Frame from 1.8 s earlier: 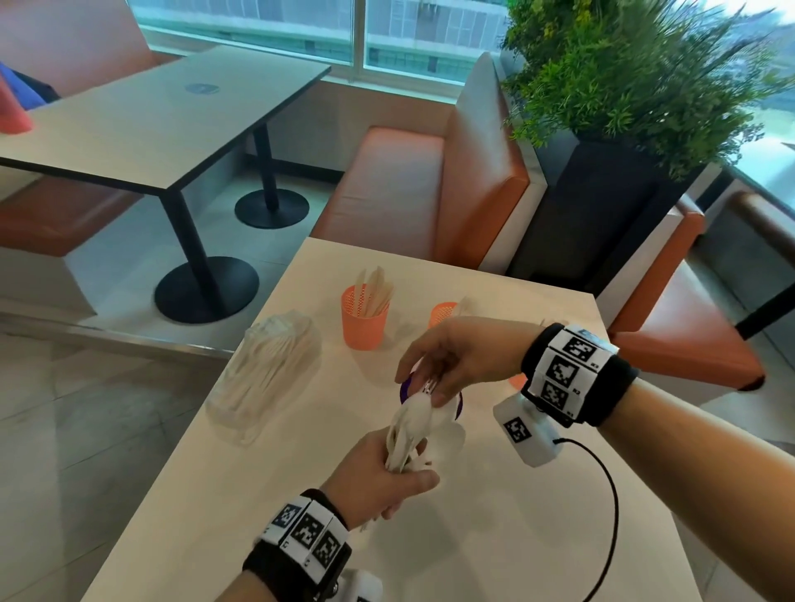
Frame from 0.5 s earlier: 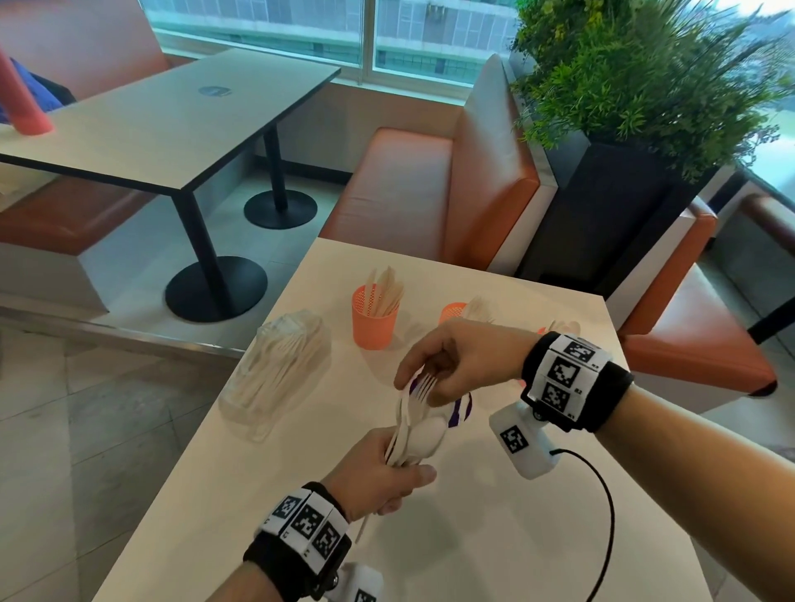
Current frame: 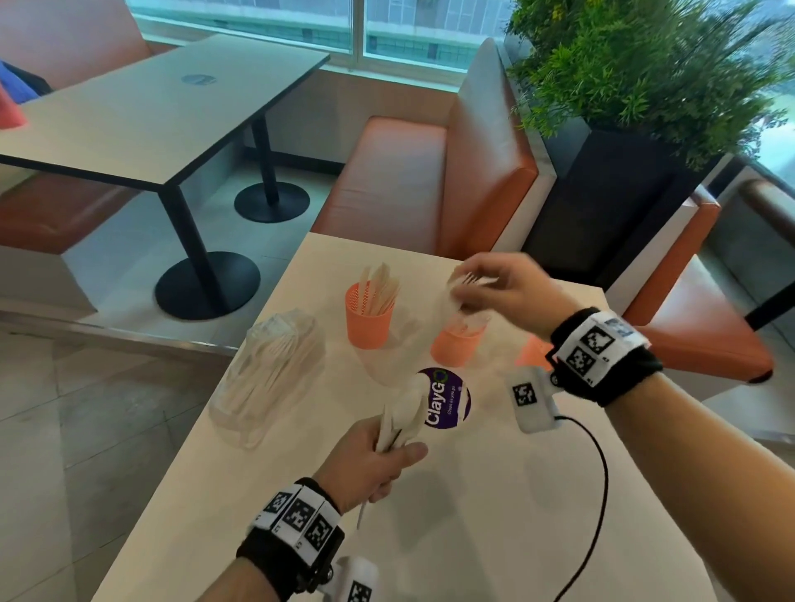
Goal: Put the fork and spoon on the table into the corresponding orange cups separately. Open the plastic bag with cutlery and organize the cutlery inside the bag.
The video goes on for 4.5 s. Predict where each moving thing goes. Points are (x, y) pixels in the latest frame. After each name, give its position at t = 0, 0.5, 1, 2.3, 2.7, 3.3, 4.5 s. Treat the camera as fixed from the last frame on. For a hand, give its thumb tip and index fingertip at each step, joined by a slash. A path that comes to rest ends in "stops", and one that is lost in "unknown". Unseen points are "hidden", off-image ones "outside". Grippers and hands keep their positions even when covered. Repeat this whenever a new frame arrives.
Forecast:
bunch of white disposable spoons: (396, 425) (375, 401) (411, 412) (461, 430) (485, 436) hidden hidden
left hand: (422, 450)/(393, 454) (410, 419)/(375, 436) (447, 440)/(419, 456) (477, 427)/(463, 432) (474, 453)/(446, 481) unknown
right hand: (455, 294)/(450, 287) (482, 310)/(485, 290) (420, 413)/(398, 376) (468, 407)/(455, 402) (506, 419)/(496, 403) unknown

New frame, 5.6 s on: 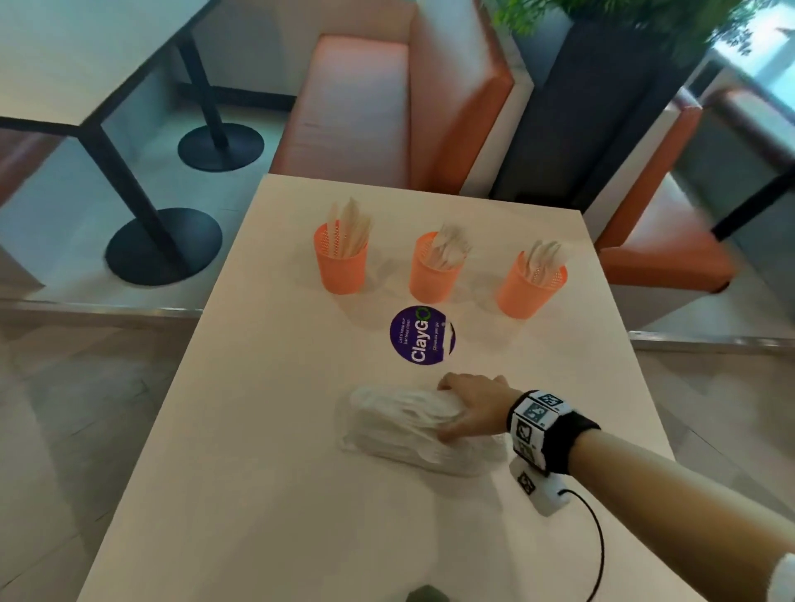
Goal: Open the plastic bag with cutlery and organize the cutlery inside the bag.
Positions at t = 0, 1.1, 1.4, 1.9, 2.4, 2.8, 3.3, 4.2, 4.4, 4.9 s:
translucent plastic bag of cutlery: hidden hidden (430, 413) (462, 398) (451, 402) (452, 406) (457, 380) (461, 403) (458, 401) (464, 395)

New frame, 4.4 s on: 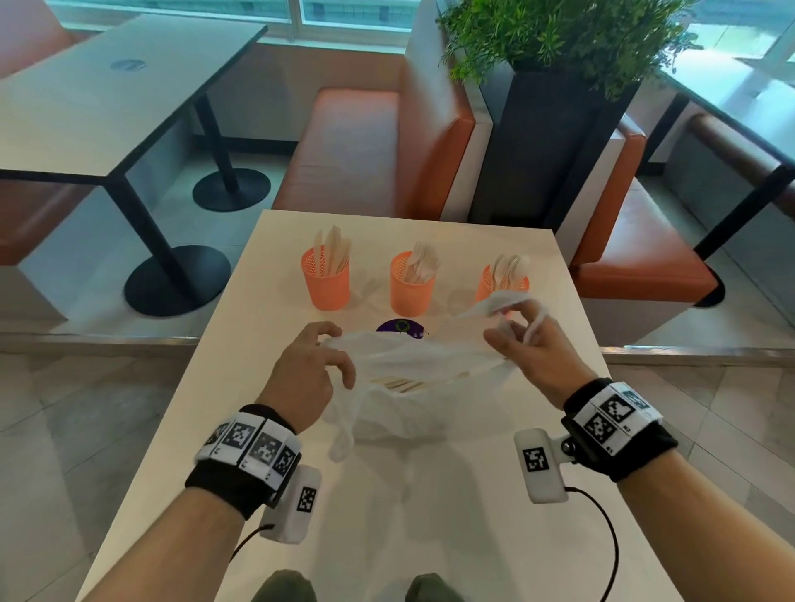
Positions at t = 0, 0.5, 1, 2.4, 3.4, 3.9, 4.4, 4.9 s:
translucent plastic bag of cutlery: (414, 387) (425, 386) (438, 379) (418, 388) (419, 377) (419, 379) (409, 404) (411, 399)
left hand: (310, 376)/(351, 379) (373, 357)/(390, 349) (347, 393)/(412, 386) (376, 401)/(372, 363) (363, 386)/(373, 368) (356, 400)/(366, 371) (361, 427)/(361, 361) (351, 431)/(357, 363)
right hand: (484, 331)/(487, 317) (504, 360)/(500, 330) (494, 369)/(506, 348) (479, 425)/(485, 381) (479, 375)/(484, 340) (455, 357)/(469, 304) (472, 441)/(445, 368) (465, 416)/(441, 344)

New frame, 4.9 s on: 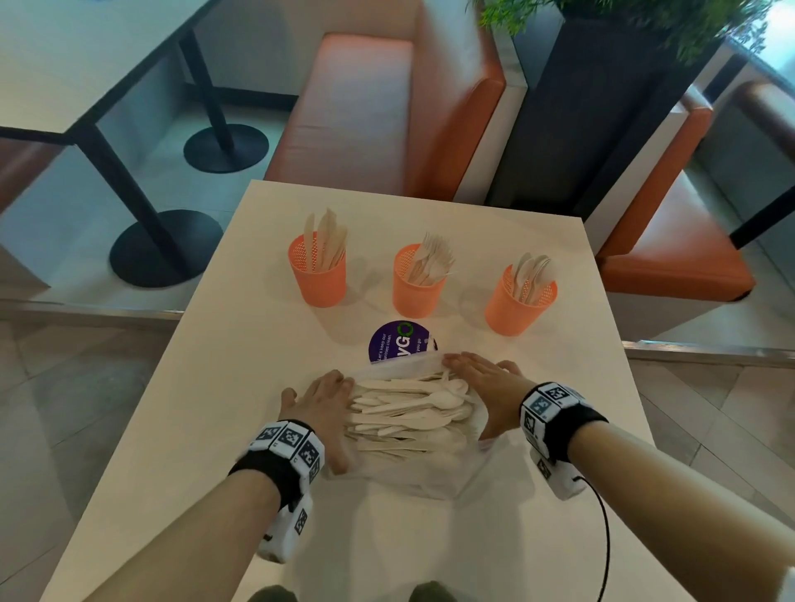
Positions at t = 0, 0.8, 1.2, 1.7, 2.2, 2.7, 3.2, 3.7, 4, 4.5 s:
left hand: (339, 462)/(350, 376) (344, 442)/(337, 393) (347, 424)/(332, 409) (330, 434)/(333, 424) (335, 422)/(331, 416) (351, 466)/(334, 414) (350, 457)/(332, 423) (378, 480)/(389, 450) (396, 476)/(413, 447) (404, 489)/(406, 463)
right hand: (471, 445)/(448, 356) (462, 421)/(449, 360) (488, 407)/(486, 397) (491, 396)/(472, 400) (500, 409)/(503, 384) (475, 436)/(493, 390) (491, 426)/(479, 425) (469, 477)/(456, 420) (482, 508)/(471, 461) (467, 497)/(480, 497)

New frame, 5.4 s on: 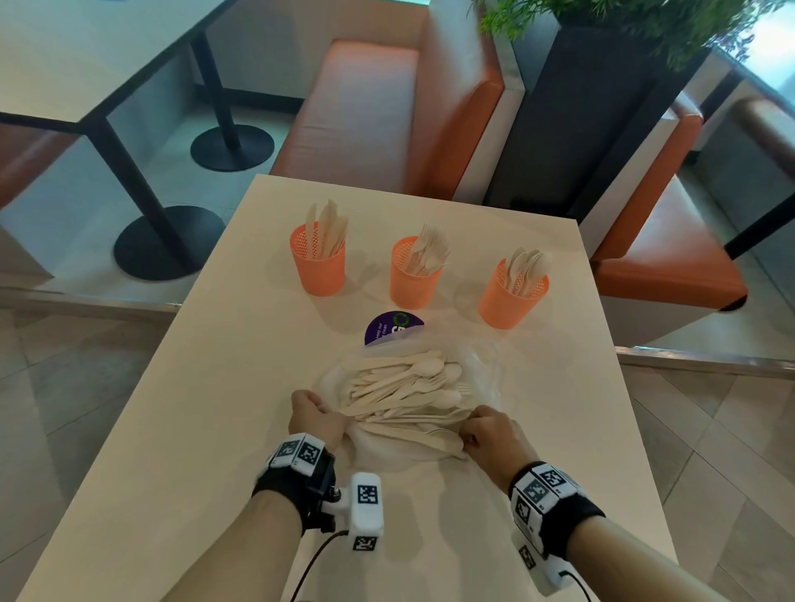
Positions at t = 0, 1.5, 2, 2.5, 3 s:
translucent plastic bag of cutlery: (405, 397) (408, 398) (372, 402) (312, 404) (296, 396)
left hand: (337, 421)/(320, 402) (359, 401)/(367, 377) (324, 438)/(307, 442) (300, 432)/(293, 432) (261, 513)/(273, 506)
right hand: (466, 440)/(460, 442) (452, 436)/(461, 406) (435, 415)/(414, 386) (400, 400)/(385, 391) (301, 433)/(344, 397)

